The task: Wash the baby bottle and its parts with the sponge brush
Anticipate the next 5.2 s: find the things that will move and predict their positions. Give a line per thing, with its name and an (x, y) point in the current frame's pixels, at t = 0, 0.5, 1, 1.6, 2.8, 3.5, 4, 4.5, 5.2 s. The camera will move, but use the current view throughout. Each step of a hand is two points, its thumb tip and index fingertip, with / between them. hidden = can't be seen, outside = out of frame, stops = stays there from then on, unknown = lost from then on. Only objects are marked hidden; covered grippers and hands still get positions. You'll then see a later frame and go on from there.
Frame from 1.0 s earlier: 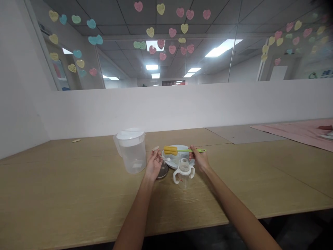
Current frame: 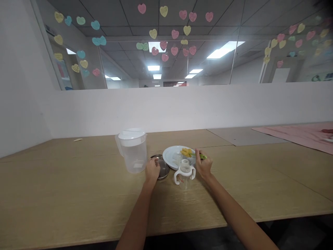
clear bottle cap: (176, 158) (176, 158) (172, 161) (165, 156) (159, 156) stops
left hand: (159, 163)/(160, 161) (163, 160)/(164, 158) (175, 165)/(174, 155) (170, 159)/(165, 150) (159, 166)/(163, 157) (160, 164)/(162, 157) (172, 164)/(173, 162) (175, 164)/(172, 161) (175, 163)/(172, 163)
right hand: (196, 151)/(195, 157) (191, 150)/(190, 155) (197, 147)/(195, 155) (203, 145)/(200, 152) (199, 146)/(196, 152) (205, 146)/(199, 153) (199, 146)/(194, 153) stops

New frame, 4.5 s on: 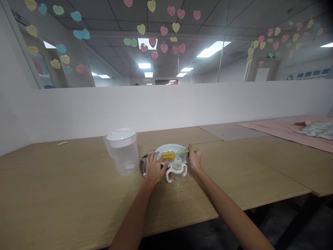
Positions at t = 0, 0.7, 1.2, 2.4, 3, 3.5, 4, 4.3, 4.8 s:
yellow sponge brush with green handle: (178, 153) (181, 154) (184, 151) (182, 151) (183, 151) (188, 153) (189, 152) (191, 152) (185, 156)
left hand: (167, 163)/(165, 161) (167, 162)/(164, 162) (164, 159)/(163, 158) (161, 159)/(162, 158) (154, 158)/(154, 156) (152, 164)/(153, 162) (157, 165)/(156, 164) (156, 162)/(154, 163) (152, 157)/(154, 158)
right hand: (190, 144)/(187, 151) (190, 144)/(187, 152) (198, 143)/(192, 150) (195, 142)/(192, 149) (195, 144)/(193, 150) (200, 143)/(196, 150) (204, 143)/(197, 150) (206, 143)/(198, 150) (187, 148)/(188, 156)

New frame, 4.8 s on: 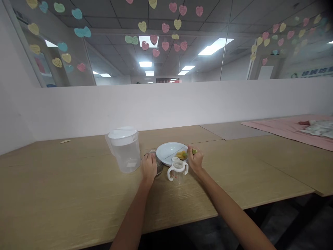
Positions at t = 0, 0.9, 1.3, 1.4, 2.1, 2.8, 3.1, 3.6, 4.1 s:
yellow sponge brush with green handle: (186, 154) (186, 151) (186, 149) (183, 151) (188, 149) (188, 149) (188, 150) (188, 149) (188, 144)
clear baby bottle with white handles: (178, 172) (178, 172) (178, 172) (178, 172) (178, 172) (178, 172) (178, 172) (180, 172) (157, 155)
white bottle collar ring: (176, 160) (163, 158) (162, 154) (162, 154) (159, 155) (156, 163) stops
left hand: (153, 155)/(155, 156) (165, 160)/(161, 152) (164, 159)/(158, 149) (164, 158)/(160, 149) (160, 158)/(159, 150) (157, 165)/(155, 162) (161, 158)/(163, 154) (182, 172)/(177, 159) (163, 155)/(154, 147)
right hand: (188, 147)/(189, 154) (201, 142)/(195, 149) (199, 141)/(195, 148) (195, 141)/(193, 149) (197, 144)/(196, 148) (198, 144)/(197, 149) (198, 144)/(197, 149) (198, 144)/(197, 149) (198, 138)/(196, 146)

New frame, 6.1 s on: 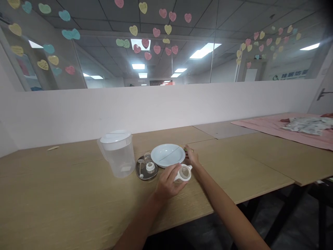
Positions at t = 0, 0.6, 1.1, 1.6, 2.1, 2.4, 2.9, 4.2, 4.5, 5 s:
clear bottle straw with white weight: (140, 169) (140, 169) hidden hidden hidden hidden hidden (160, 160) stops
thin wire straw brush: (169, 154) (169, 154) (169, 154) (169, 154) (169, 154) (169, 157) (169, 155) (154, 137) (154, 144) (158, 147)
left hand: (185, 181)/(181, 165) (177, 172)/(174, 161) (149, 160)/(149, 158) (144, 165)/(143, 169) (146, 164)/(145, 170) (145, 166)/(145, 171) (141, 168)/(144, 167) (162, 158)/(164, 159) (162, 160)/(164, 161) (162, 160)/(164, 164)

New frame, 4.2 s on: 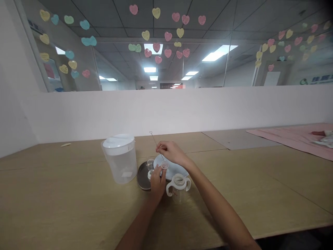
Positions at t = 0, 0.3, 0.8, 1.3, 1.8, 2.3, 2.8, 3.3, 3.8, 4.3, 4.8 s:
thin wire straw brush: (157, 145) (157, 153) (161, 156) (159, 160) hidden hidden hidden hidden hidden (164, 149) (174, 158)
left hand: (165, 167)/(167, 168) (165, 170)/(167, 170) (165, 170)/(167, 173) (162, 170)/(166, 173) (163, 172)/(167, 174) (161, 170)/(166, 174) (161, 168)/(165, 173) (160, 167)/(164, 170) (163, 168)/(168, 169) (169, 172)/(172, 176) (168, 169)/(169, 168)
right hand: (159, 150)/(156, 151) (161, 155)/(157, 155) (168, 162)/(161, 163) (157, 162)/(159, 164) (153, 157)/(156, 161) (150, 164)/(154, 169) (153, 162)/(157, 165) (156, 159)/(158, 161) (153, 152)/(158, 157) (170, 131)/(175, 138) (178, 152)/(179, 149)

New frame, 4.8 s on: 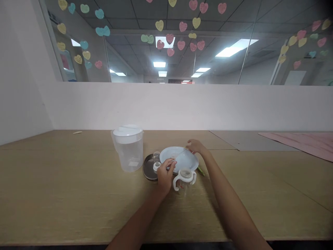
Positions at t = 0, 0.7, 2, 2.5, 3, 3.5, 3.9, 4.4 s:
white bottle collar ring: (157, 167) (157, 167) (157, 167) (157, 165) (157, 163) (164, 150) (170, 148) (172, 150)
clear bottle straw with white weight: (172, 163) (170, 156) (182, 157) (186, 161) (186, 172) (187, 178) stops
left hand: (175, 162)/(175, 161) (171, 161)/(172, 159) (190, 182)/(189, 167) (155, 163)/(155, 156) (154, 161)/(155, 157) (163, 158)/(165, 156) (166, 158)/(166, 160) (166, 156)/(163, 163)
right hand: (185, 147)/(186, 145) (173, 159)/(168, 160) (175, 153)/(176, 155) (176, 153)/(176, 155) (182, 171)/(177, 161) (166, 165)/(156, 148) (168, 159)/(164, 149) (172, 159)/(168, 151)

